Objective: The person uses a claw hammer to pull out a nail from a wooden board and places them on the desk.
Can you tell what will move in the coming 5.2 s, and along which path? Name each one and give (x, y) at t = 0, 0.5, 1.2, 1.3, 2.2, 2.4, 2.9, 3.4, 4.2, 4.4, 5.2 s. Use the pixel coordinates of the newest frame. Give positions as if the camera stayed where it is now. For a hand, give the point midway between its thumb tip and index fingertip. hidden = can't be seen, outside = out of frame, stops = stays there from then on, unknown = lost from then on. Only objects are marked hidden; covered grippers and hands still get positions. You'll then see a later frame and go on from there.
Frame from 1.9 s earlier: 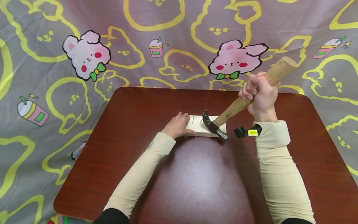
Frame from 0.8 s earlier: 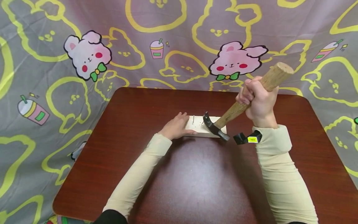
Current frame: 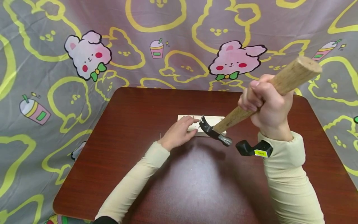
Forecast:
claw hammer with wooden handle: (246, 110) (245, 111) (244, 112) (244, 111) (241, 114) (239, 114) (239, 115) (241, 114) (240, 113) (232, 112) (210, 104)
thin metal nail: (200, 126) (198, 128) (198, 128) (198, 128) (177, 123) (165, 127) (153, 136) (154, 138) (154, 138) hidden hidden
left hand: (198, 126) (198, 129) (198, 130) (198, 129) (177, 125) (164, 128) (153, 138) (153, 139) (155, 137) (165, 131) (189, 125)
right hand: (255, 90) (252, 93) (250, 93) (250, 93) (247, 95) (245, 95) (244, 96) (246, 95) (244, 94) (232, 92) (200, 82)

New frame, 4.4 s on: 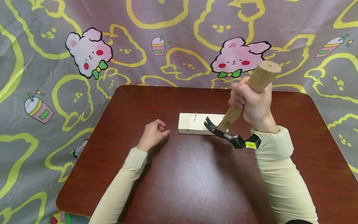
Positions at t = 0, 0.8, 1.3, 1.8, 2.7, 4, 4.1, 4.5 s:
claw hammer with wooden handle: (235, 110) (213, 102) (206, 98) (203, 96) (211, 97) (212, 98) (212, 99) (226, 96)
left hand: (167, 130) (191, 124) stops
right hand: (236, 90) (203, 79) (192, 75) (191, 71) (205, 73) (208, 77) (211, 76) (233, 76)

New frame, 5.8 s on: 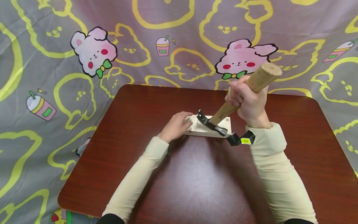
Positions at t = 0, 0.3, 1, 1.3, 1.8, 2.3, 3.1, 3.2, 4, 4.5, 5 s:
claw hammer with wooden handle: (233, 105) (236, 107) (240, 110) (239, 111) (239, 111) (243, 112) (247, 114) (248, 114) (255, 117) (260, 118) (275, 127)
thin metal nail: (198, 118) (196, 120) (196, 124) (196, 124) (193, 121) (159, 126) (151, 137) stops
left hand: (192, 119) (196, 122) (196, 126) (197, 126) (192, 123) (160, 130) (152, 139) (152, 139) (151, 139) (152, 134) (171, 125)
right hand: (235, 88) (239, 93) (242, 97) (242, 97) (242, 98) (244, 99) (250, 100) (251, 100) (258, 103) (264, 103) (284, 105)

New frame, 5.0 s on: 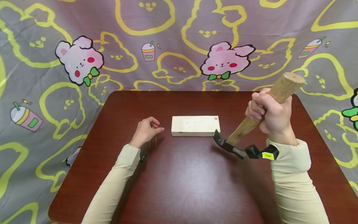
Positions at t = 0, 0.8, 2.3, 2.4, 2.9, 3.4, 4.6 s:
claw hammer with wooden handle: (252, 121) (262, 131) (257, 127) (257, 126) (256, 128) (252, 131) (249, 138)
left hand: (160, 127) (187, 125) stops
right hand: (258, 101) (267, 109) (269, 91) (267, 91) (262, 97) (256, 102) (254, 115)

